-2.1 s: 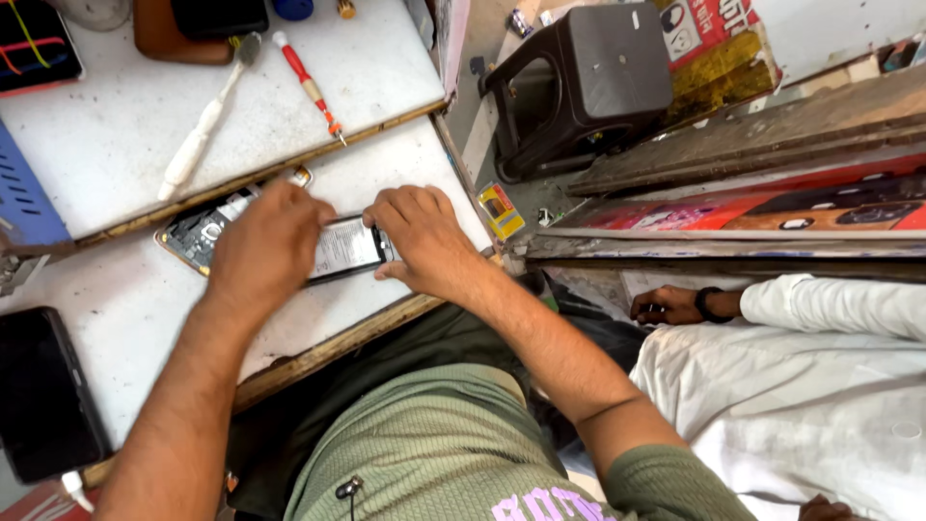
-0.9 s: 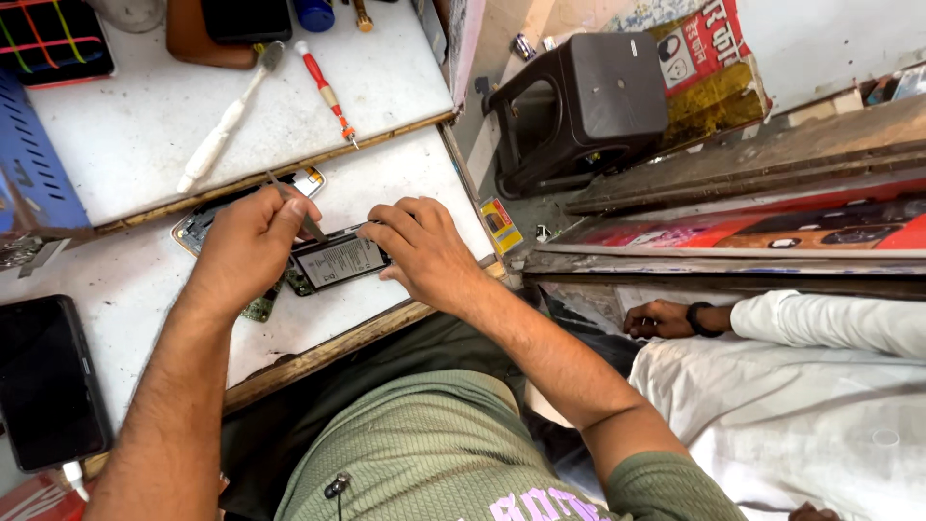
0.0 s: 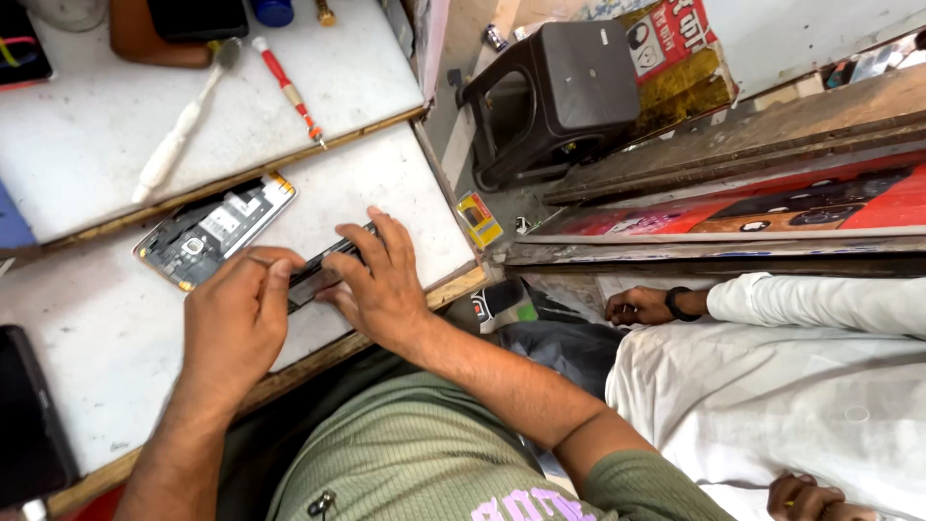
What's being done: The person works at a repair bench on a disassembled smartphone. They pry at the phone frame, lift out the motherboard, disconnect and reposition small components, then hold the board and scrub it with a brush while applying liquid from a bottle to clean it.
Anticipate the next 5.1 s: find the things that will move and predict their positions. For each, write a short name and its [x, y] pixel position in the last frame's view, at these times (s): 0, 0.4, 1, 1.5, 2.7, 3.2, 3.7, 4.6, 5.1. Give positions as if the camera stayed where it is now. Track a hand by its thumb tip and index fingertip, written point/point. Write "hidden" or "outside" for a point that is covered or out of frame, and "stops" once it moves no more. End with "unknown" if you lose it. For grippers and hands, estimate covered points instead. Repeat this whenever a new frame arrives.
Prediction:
smartphone frame: [321, 272] [335, 256] [339, 244] [327, 267] [344, 247] [338, 247] [313, 253] [304, 248] [291, 255]
flat phone battery: [314, 285] [318, 273] [338, 254] [319, 276] [340, 258] [337, 255] [316, 263] [299, 265] [288, 266]
metal tweezers: [262, 262] [270, 301] [274, 261] [278, 228] [321, 252] hidden hidden [255, 264] [234, 236]
left hand: [283, 262]/[291, 262] [300, 270]/[307, 262] [323, 269]/[328, 255] [289, 228]/[299, 233] [328, 240]/[333, 235] [319, 230]/[324, 225] [281, 283]/[281, 271] [260, 258]/[267, 254] [238, 233]/[255, 244]
right hand: [325, 297]/[330, 260] [326, 282]/[328, 245] [325, 278]/[336, 232] [333, 293]/[340, 245] [331, 277]/[345, 234] [325, 273]/[339, 231] [319, 275]/[335, 229] [321, 267]/[316, 244] [302, 269]/[303, 240]

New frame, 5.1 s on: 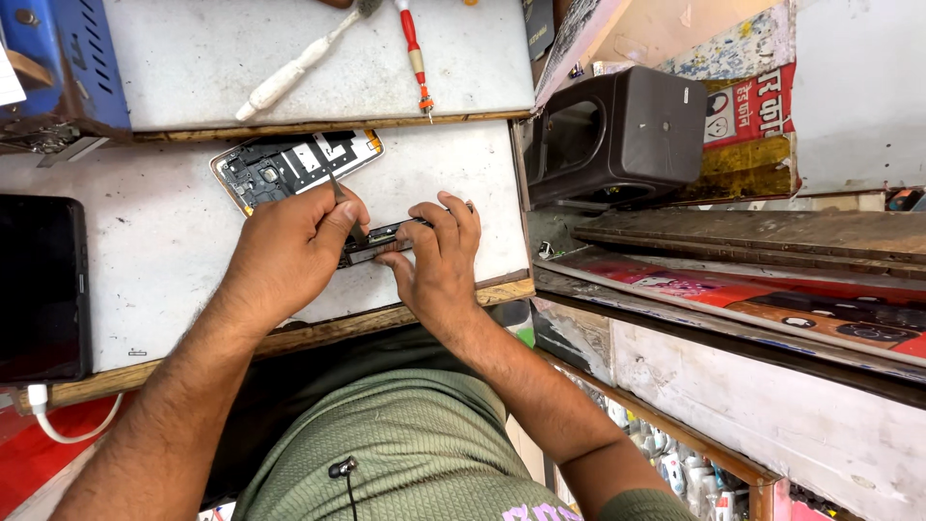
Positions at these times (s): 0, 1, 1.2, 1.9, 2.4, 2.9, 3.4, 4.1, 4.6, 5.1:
smartphone frame: [379, 242] [398, 235] [390, 235] [408, 230] [403, 225] [407, 216] [415, 225] [412, 224] [402, 229] [407, 235]
flat phone battery: [373, 252] [384, 243] [376, 248] [402, 240] [397, 236] [404, 229] [410, 234] [407, 234] [400, 239] [403, 267]
metal tweezers: [347, 211] [347, 208] [347, 208] [350, 217] [352, 224] [372, 206] [391, 189] [372, 209] [359, 223] [365, 227]
left hand: [354, 210]/[361, 225] [367, 227]/[358, 225] [359, 197]/[353, 205] [398, 249]/[389, 245] [378, 211]/[371, 214] [384, 217]/[380, 215] [408, 192]/[404, 200] [389, 231]/[385, 227] [381, 223]/[379, 228] [390, 255]/[384, 252]
right hand: [381, 258]/[400, 232] [391, 248]/[406, 229] [385, 253]/[405, 231] [400, 249]/[410, 230] [397, 246]/[430, 213] [399, 241]/[429, 211] [402, 246]/[434, 219] [401, 242]/[436, 219] [422, 236]/[437, 215] [421, 250]/[452, 200]

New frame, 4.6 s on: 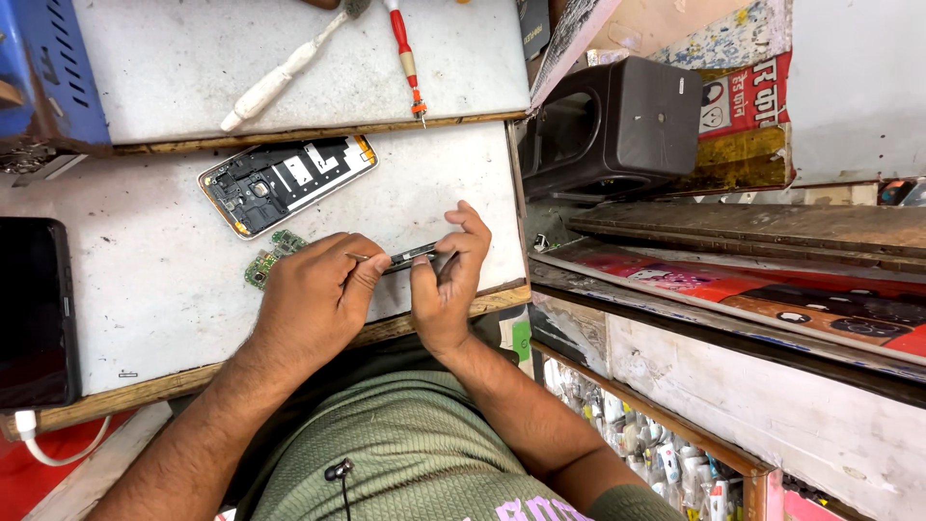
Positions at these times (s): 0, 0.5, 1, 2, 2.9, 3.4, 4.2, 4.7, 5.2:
smartphone frame: [405, 259] [412, 266] [412, 267] [398, 268] [397, 271] [394, 283] [395, 286] [411, 294] [385, 274]
flat phone battery: [402, 266] [406, 296] [408, 278] [389, 281] [383, 288] [382, 300] [390, 315] [395, 325] [388, 308]
metal tweezers: [362, 259] [367, 263] [372, 267] [343, 256] hidden hidden hidden hidden hidden
left hand: [384, 259]/[382, 262] [395, 291]/[389, 288] [392, 265]/[390, 268] [360, 259]/[361, 261] [363, 291]/[359, 291] [362, 309]/[358, 302] [382, 327]/[378, 316] [379, 319]/[374, 316] [154, 328]/[121, 309]
right hand: [424, 261]/[440, 242] [424, 277]/[455, 228] [430, 275]/[436, 235] [430, 264]/[423, 262] [402, 285]/[416, 280] [396, 294]/[414, 295] [394, 307]/[405, 300] [409, 309]/[429, 318] [402, 284]/[421, 290]

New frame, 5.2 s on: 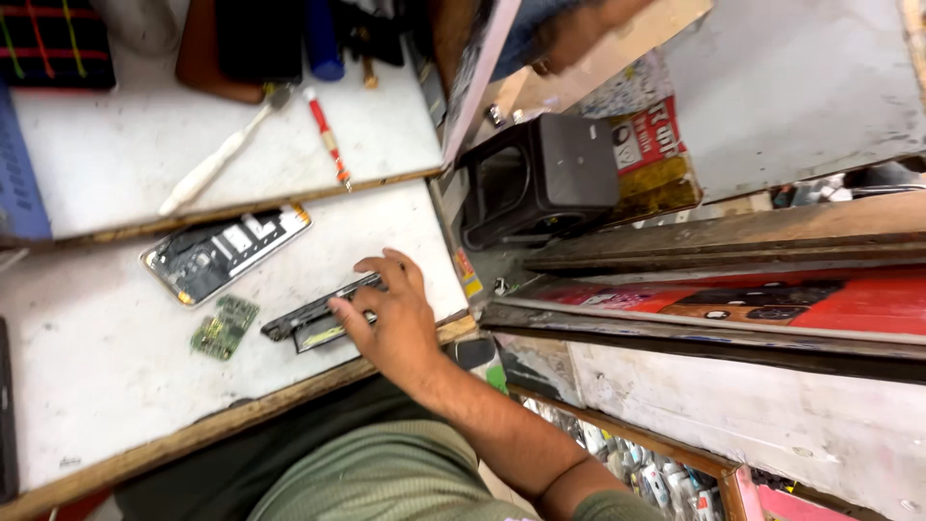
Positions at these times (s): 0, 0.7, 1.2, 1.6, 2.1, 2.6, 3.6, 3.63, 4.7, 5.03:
smartphone frame: [321, 307] [320, 292] [335, 300] [328, 298] [323, 288] [347, 279] stops
flat phone battery: [324, 334] [340, 321] [332, 333] [332, 333] [262, 327] [259, 335] [294, 333] [291, 335] [269, 336] [264, 312]
metal tweezers: hidden [330, 341] [308, 349] [267, 347] [205, 343] [157, 343] [46, 341] stops
left hand: [90, 376]/[56, 362] [315, 346]/[320, 325] [307, 360]/[319, 324] [304, 352]/[322, 322] [280, 336]/[287, 315] [253, 341]/[256, 335] [280, 347]/[290, 340] [278, 348]/[290, 340] [279, 314]/[288, 307] [248, 315]/[264, 311]
right hand: [334, 310]/[354, 314] [364, 295]/[338, 285] [525, 340]/[540, 330] [386, 335]/[359, 290] [361, 331]/[349, 310] [339, 359]/[329, 334] [333, 374]/[323, 332] [332, 376]/[322, 332] [320, 378]/[333, 354] [342, 343]/[348, 323]

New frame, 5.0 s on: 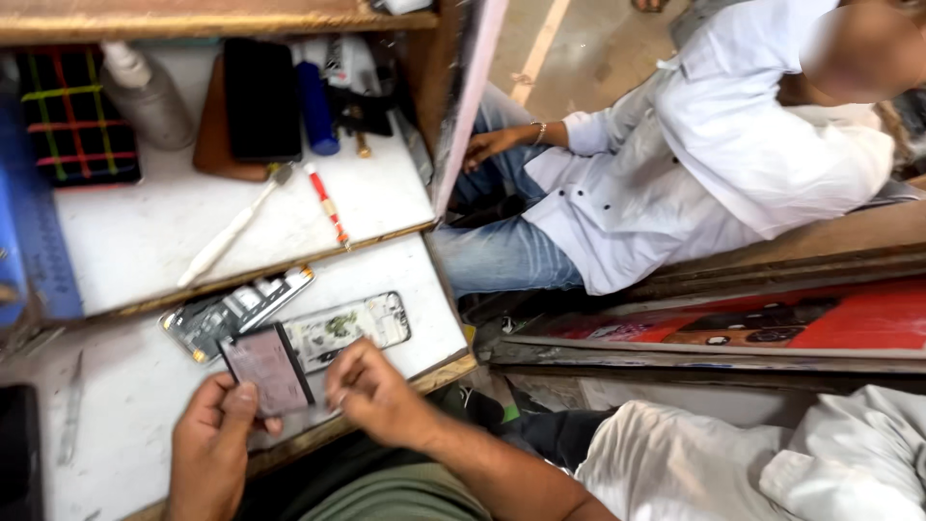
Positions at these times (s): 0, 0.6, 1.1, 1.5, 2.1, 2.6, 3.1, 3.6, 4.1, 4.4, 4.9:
smartphone frame: [344, 330] [344, 330] [353, 328] [341, 323] [363, 314] [342, 320] stops
flat phone battery: [268, 372] [134, 389] [142, 401] stops
small green circuit board strip: [342, 326] [342, 326] hidden hidden hidden [188, 406] [198, 416] stops
left hand: [251, 379]/[265, 373] [155, 415]/[143, 418] [339, 339]/[330, 326] [295, 350]/[288, 335] [242, 389]/[232, 373] [178, 422]/[169, 418] [330, 407]/[327, 384] [356, 394]/[359, 380] [350, 397]/[352, 382] [313, 412]/[311, 396] [364, 389]/[358, 370]
right hand: [338, 398]/[343, 379] [406, 334]/[406, 298] [398, 349]/[393, 293] [407, 326]/[403, 288] [401, 289]/[404, 255] [406, 278]/[409, 250] [571, 357]/[582, 355] [374, 398]/[361, 352] [387, 377]/[369, 349] [400, 354]/[396, 336] [459, 342]/[481, 304]

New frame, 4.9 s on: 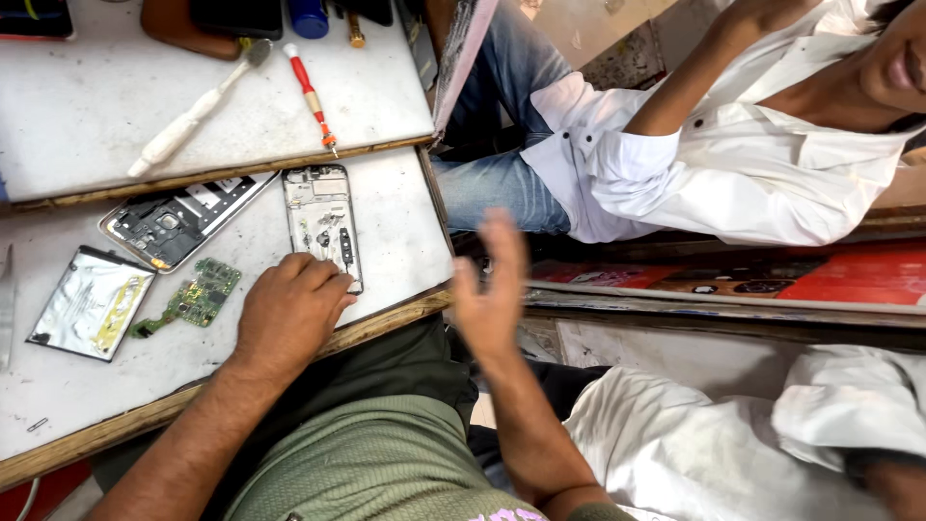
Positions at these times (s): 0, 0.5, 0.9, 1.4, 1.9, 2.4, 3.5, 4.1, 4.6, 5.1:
small green circuit board strip: [156, 321] [156, 321] [156, 321] [156, 321] [156, 321] [156, 321] [306, 322] [319, 313] [310, 303] hidden
left hand: [353, 304]/[348, 284] [339, 296]/[344, 284] [343, 299]/[340, 283] [351, 306]/[349, 294] [341, 299]/[347, 289] [351, 256]/[345, 249] [285, 337]/[282, 319] [302, 334]/[296, 306] [294, 319]/[289, 296] [329, 327]/[329, 301]
right hand: [461, 261]/[491, 221] [448, 275]/[442, 254] [349, 254]/[331, 218] [366, 255]/[353, 245] [368, 245]/[354, 230] [362, 279]/[352, 239] [337, 320]/[330, 303] [335, 305]/[327, 291] [382, 276]/[379, 263] [354, 305]/[335, 279]

